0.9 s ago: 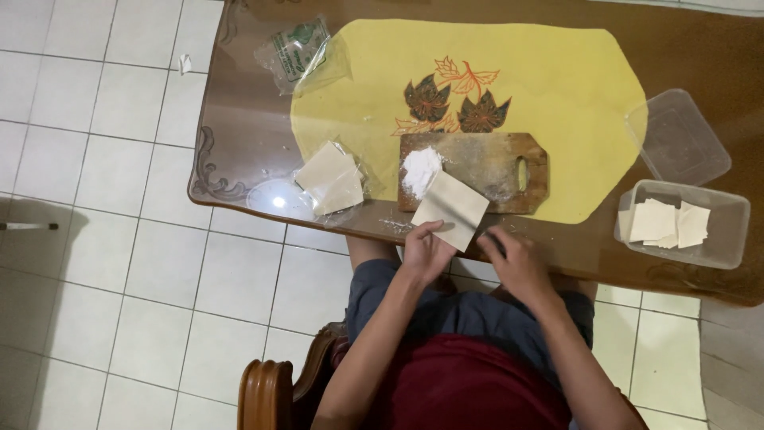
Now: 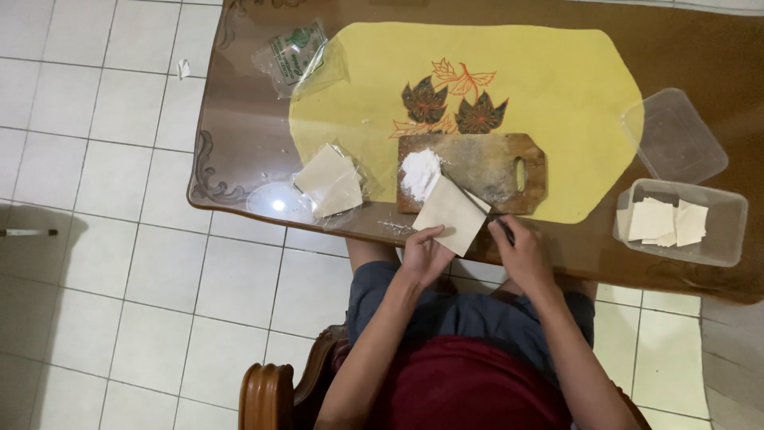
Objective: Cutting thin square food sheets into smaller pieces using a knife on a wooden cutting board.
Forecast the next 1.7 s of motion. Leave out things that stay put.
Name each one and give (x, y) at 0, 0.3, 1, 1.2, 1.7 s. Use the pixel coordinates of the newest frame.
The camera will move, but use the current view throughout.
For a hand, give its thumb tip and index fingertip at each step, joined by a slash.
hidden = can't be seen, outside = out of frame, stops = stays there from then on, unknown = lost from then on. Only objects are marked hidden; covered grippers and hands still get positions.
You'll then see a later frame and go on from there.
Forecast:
black-handled knife: (480, 209) (490, 211) (537, 196) (582, 192) (451, 270)
square pale dough sheet: (450, 215) (449, 217) (477, 225) (514, 203) (465, 215)
left hand: (444, 227)/(455, 205) (443, 226)/(454, 205) (461, 246)/(467, 225) (456, 234)/(465, 206) (453, 209)/(457, 200)
right hand: (491, 222)/(493, 226) (494, 224)/(497, 226) (498, 229)/(516, 232) (540, 206)/(554, 216) (476, 256)/(471, 260)

